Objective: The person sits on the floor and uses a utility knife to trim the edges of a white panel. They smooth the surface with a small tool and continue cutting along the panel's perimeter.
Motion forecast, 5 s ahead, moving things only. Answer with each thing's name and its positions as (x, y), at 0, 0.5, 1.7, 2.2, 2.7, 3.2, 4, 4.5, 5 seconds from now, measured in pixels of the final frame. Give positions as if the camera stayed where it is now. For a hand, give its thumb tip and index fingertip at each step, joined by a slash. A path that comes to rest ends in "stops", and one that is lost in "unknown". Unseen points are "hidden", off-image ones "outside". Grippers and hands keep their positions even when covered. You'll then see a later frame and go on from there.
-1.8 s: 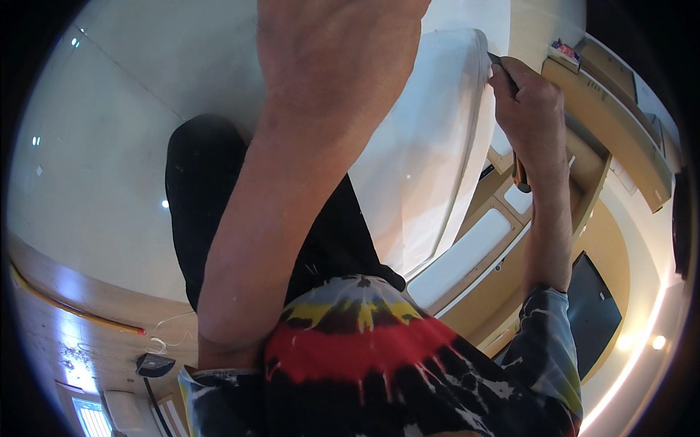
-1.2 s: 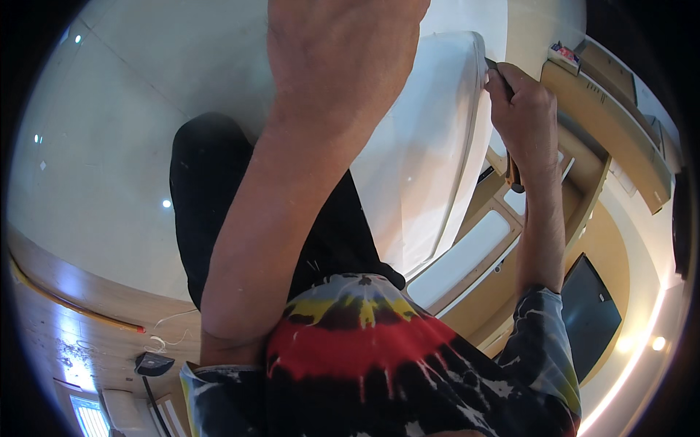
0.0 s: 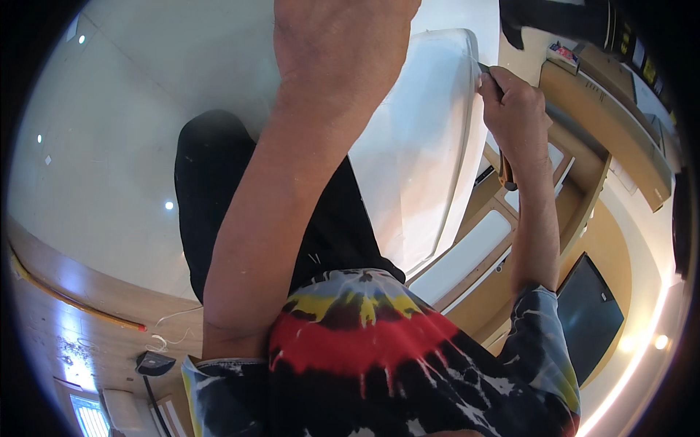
black and orange utility knife: (504, 160) (499, 169) (512, 82) (514, 74) (513, 85) (511, 132) (507, 134) (500, 44) hidden
white drawer with front panel: (416, 147) (409, 147) (392, 127) (390, 126) (387, 126) (390, 129) (388, 121) (382, 127) (414, 160)
left hand: outside/(378, 10) outside/(371, 9) (462, 118)/(465, 111) (461, 92)/(476, 63) (459, 97)/(468, 67) (456, 115)/(472, 91) (459, 97)/(462, 67) (460, 105)/(464, 66) (395, 12)/outside
right hand: (484, 78)/(489, 91) (482, 88)/(482, 98) (489, 68)/(495, 67) (491, 54)/(498, 47) (492, 67)/(498, 65) (508, 72)/(505, 81) (506, 78)/(496, 74) (483, 41)/(495, 42) (485, 34)/(494, 27)

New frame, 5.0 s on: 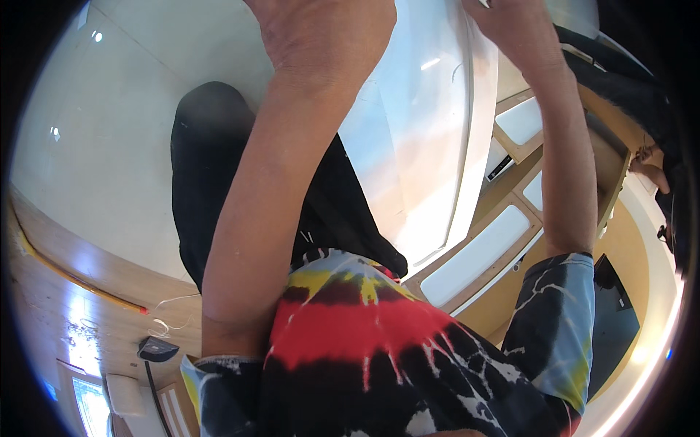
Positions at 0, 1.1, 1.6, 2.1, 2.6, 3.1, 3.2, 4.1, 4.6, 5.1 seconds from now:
black and orange utility knife: hidden hidden (533, 60) hidden hidden hidden hidden (546, 18) (450, 232) (446, 224)
white drawer with front panel: (405, 115) (413, 131) (408, 128) (412, 128) (404, 130) (408, 131) (409, 131) (411, 128) (397, 123) (418, 115)
left hand: outside outside outside outside outside outside outside outside (340, 1)/outside (406, 5)/outside
right hand: outside outside outside outside outside outside outside outside (455, 188)/(475, 184) (461, 186)/(475, 186)

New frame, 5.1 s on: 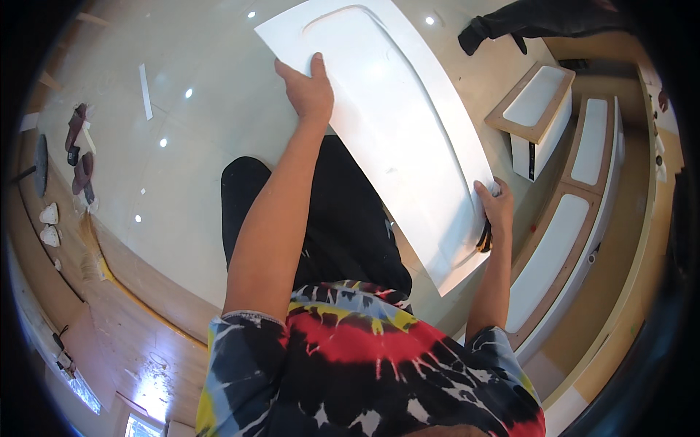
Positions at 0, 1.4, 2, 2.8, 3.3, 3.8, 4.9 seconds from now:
black and orange utility knife: (486, 229) (455, 32) (446, 11) (434, 14) (449, 13) (427, 15) (455, 17)
white drawer with front panel: (392, 129) (391, 67) (386, 82) (381, 83) (383, 81) stops
left hand: (322, 58)/(280, 60) (385, 86)/(374, 68) (398, 127)/(399, 106) (389, 131)/(391, 115) (390, 133)/(392, 115) (393, 135)/(392, 112) (397, 129)/(396, 110)
right hand: (482, 184)/(501, 181) (436, 4)/(437, 10) (428, 13)/(430, 6) (419, 11)/(418, 7) (432, 14)/(433, 5) (414, 13)/(420, 13) (439, 18)/(443, 13)

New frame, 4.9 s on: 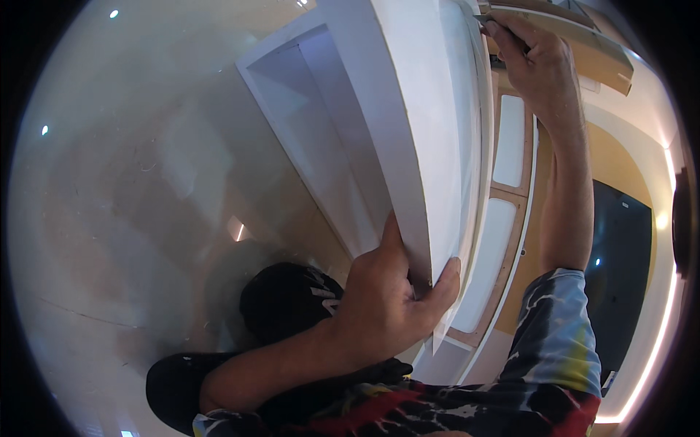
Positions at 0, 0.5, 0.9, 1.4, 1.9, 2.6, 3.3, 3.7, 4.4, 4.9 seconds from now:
black and orange utility knife: (518, 43) (515, 33) (523, 48) (519, 37) (515, 28) (521, 36) (515, 17) (528, 37) (510, 19) (519, 40)
white drawer with front panel: (396, 137) (396, 135) (401, 129) (407, 124) (411, 121) (413, 127) (405, 120) (401, 120) (394, 126) (394, 126)
left hand: (455, 271)/(424, 210) (449, 276)/(420, 216) (452, 256)/(425, 200) (462, 251)/(433, 195) (464, 255)/(437, 201) (461, 251)/(436, 203) (461, 262)/(437, 218) (459, 255)/(437, 212) (452, 268)/(432, 225) (448, 266)/(427, 223)
right hand: (492, 31)/(489, 20) (490, 21)/(486, 19) (493, 26)/(486, 20) (499, 19)/(494, 18) (499, 18)/(497, 23) (501, 21)/(495, 23) (504, 11)/(502, 15) (502, 14)/(495, 19) (493, 13)/(492, 18) (497, 25)/(495, 34)

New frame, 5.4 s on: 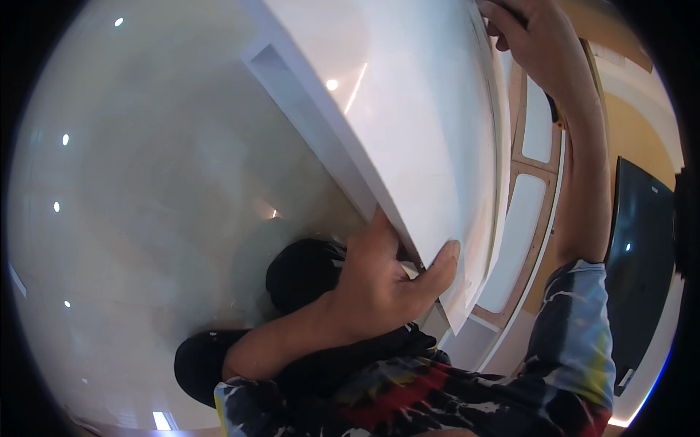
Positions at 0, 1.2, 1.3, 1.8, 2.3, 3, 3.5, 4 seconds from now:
black and orange utility knife: (518, 20) (542, 104) (543, 106) (548, 106) (544, 104) (561, 100) (567, 106) (557, 122)
right hand: (494, 8)/(494, 17) (493, 18)/(494, 29) (497, 20)/(495, 29) (494, 22)/(492, 27) (496, 28)/(497, 37) (491, 21)/(494, 30) (496, 26)/(501, 36) (508, 33)/(507, 39)

